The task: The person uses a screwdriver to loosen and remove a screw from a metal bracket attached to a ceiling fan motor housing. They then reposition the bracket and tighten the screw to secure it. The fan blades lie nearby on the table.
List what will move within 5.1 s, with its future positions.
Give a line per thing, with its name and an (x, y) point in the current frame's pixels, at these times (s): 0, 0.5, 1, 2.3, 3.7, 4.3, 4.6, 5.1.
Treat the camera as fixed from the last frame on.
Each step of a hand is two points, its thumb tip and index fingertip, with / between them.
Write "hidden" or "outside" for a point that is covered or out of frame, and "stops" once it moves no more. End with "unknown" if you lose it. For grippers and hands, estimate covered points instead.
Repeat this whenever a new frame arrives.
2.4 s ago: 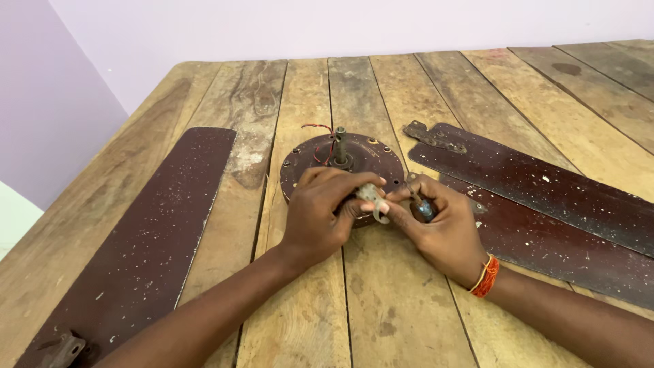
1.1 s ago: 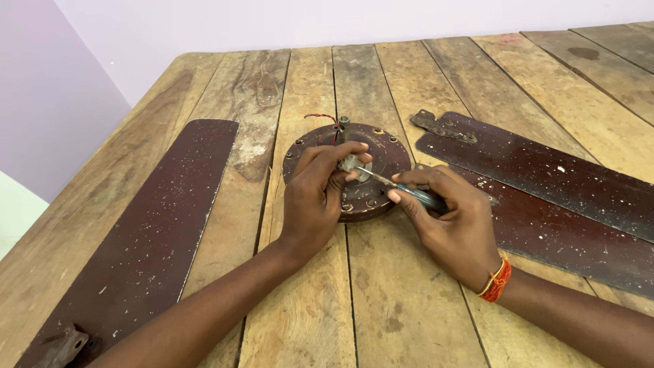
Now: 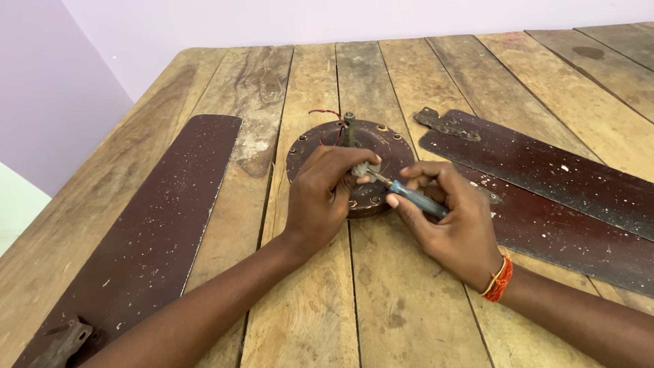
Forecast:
left hand: (360, 172)/(373, 158) (358, 169)/(368, 154) (353, 169)/(364, 151) (346, 171)/(369, 159) (347, 174)/(373, 161) (348, 175)/(374, 161) (350, 175)/(374, 161) (353, 177)/(376, 162)
right hand: (395, 201)/(408, 174) (402, 194)/(405, 176) (401, 193)/(409, 172) (404, 195)/(408, 190) (396, 203)/(406, 182) (396, 198)/(401, 183) (392, 200)/(408, 175) (401, 197)/(406, 181)

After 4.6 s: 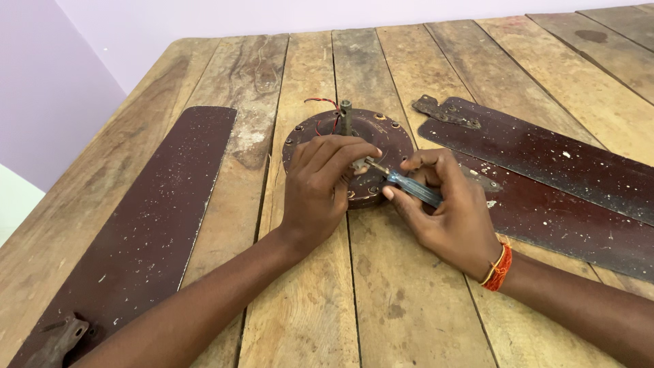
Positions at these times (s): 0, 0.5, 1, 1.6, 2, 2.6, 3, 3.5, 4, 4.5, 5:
blue-handled screwdriver: (403, 183) (404, 184) (402, 184) (401, 181) (403, 181) (398, 170) (397, 173) (394, 174) (396, 167) (396, 170) (392, 178)
small grey bracket: (361, 166) (362, 167) (364, 167) (348, 155) (348, 151) (340, 151) (339, 153) (339, 150) (346, 146) (340, 139) (337, 157)
left hand: (348, 166)/(373, 151) (352, 168)/(375, 153) (354, 166)/(377, 152) (349, 157)/(353, 144) (343, 155)/(352, 138) (343, 149)/(345, 133) (350, 154)/(357, 124) (345, 151)/(355, 111) (336, 157)/(355, 113) (335, 140)/(334, 127) (328, 136)/(336, 146)
right hand: (392, 191)/(407, 165) (400, 188)/(406, 172) (396, 185)/(394, 182) (398, 184)/(399, 178) (396, 187)/(409, 180) (403, 180)/(407, 172) (400, 181)/(406, 173) (392, 183)/(401, 171) (399, 176)/(405, 163) (396, 179)/(404, 165) (390, 187)/(399, 173)

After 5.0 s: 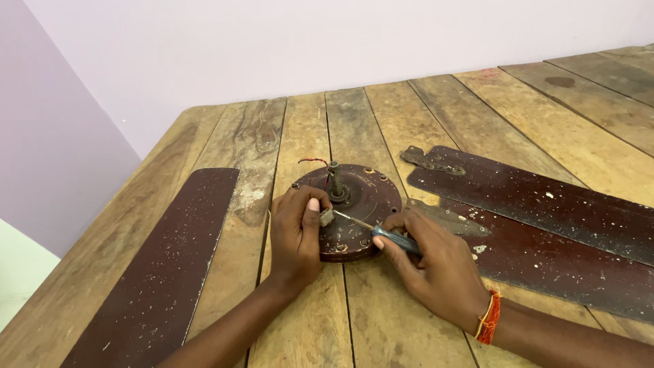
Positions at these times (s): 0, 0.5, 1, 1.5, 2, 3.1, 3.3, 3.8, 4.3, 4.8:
blue-handled screwdriver: (380, 233) (377, 239) (377, 239) (379, 240) (381, 243) (388, 244) stops
small grey bracket: (326, 217) (324, 219) (324, 220) (329, 221) (338, 230) stops
left hand: (316, 199)/(325, 206) (314, 198)/(324, 210) (312, 197)/(324, 211) (320, 202)/(326, 212) (331, 213)/(335, 222) (332, 213)/(335, 221) stops
right hand: (379, 243)/(387, 228) (376, 249)/(385, 233) (378, 250)/(386, 238) (380, 251)/(385, 236) (388, 245)/(392, 244) (383, 250)/(385, 237) stops

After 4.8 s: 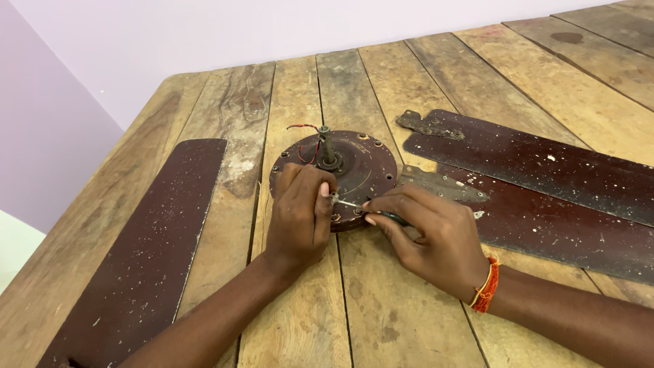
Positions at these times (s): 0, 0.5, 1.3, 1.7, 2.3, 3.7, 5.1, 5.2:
blue-handled screwdriver: (379, 213) (368, 208) (366, 209) (402, 188) (386, 177) (385, 177) (382, 166) (371, 183)
small grey bracket: (334, 198) (334, 197) (335, 198) (282, 167) (300, 170) (309, 173) stops
left hand: (326, 184)/(330, 190) (326, 183)/(329, 189) (328, 183)/(332, 189) (313, 173)/(313, 145) (322, 192)/(336, 159) (324, 199)/(340, 172) stops
right hand: (375, 218)/(373, 206) (373, 217)/(374, 203) (371, 218)/(372, 204) (392, 192)/(391, 175) (403, 188)/(391, 175) (396, 195)/(391, 181) (412, 178)/(390, 168) (394, 193)/(381, 181)

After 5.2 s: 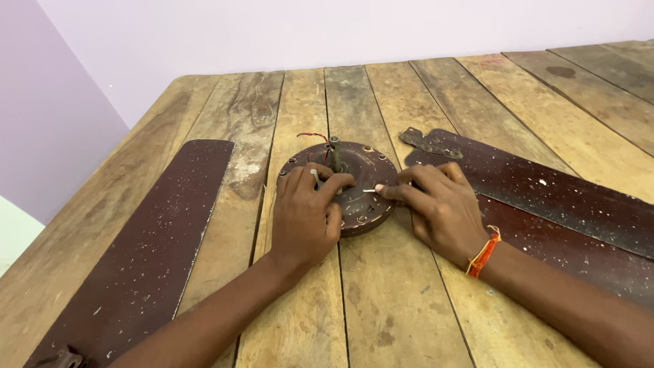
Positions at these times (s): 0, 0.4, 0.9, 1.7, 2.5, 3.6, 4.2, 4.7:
blue-handled screwdriver: (377, 191) (387, 176) (375, 186) (376, 193) (378, 182) (383, 177) (379, 177) (374, 188)
right hand: (398, 202)/(387, 190) (416, 189)/(394, 177) (406, 202)/(383, 184) (395, 205)/(381, 192) (400, 201)/(382, 181) (402, 191)/(386, 178) (403, 196)/(386, 179) (394, 200)/(376, 186)

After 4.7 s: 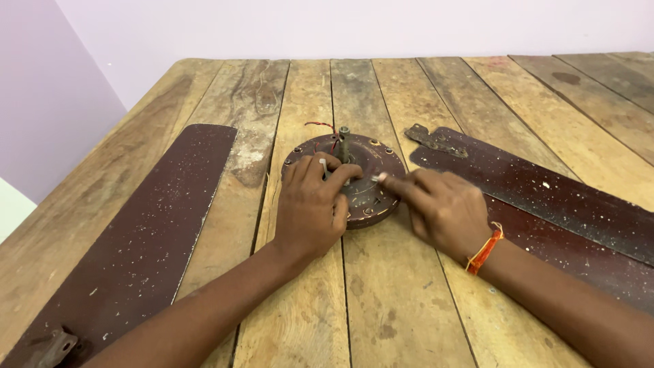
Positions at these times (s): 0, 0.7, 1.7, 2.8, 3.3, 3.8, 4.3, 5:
blue-handled screwdriver: (381, 180) (385, 175) (393, 188) (390, 185) (387, 188) (387, 189) (387, 193) (389, 197)
small grey bracket: (326, 169) (326, 168) (366, 181) (361, 184) (363, 187) (364, 188) (366, 195) (369, 196)
left hand: (337, 194)/(355, 171) (337, 195)/(355, 172) (359, 189)/(373, 156) (344, 191)/(373, 157) (337, 196)/(374, 164) (341, 198)/(376, 167) (343, 192)/(382, 168) (345, 196)/(383, 173)
right hand: (401, 194)/(384, 178) (406, 195)/(390, 174) (402, 195)/(405, 184) (398, 193)/(402, 181) (398, 193)/(399, 186) (399, 195)/(399, 188) (399, 196)/(397, 186) (398, 200)/(397, 193)

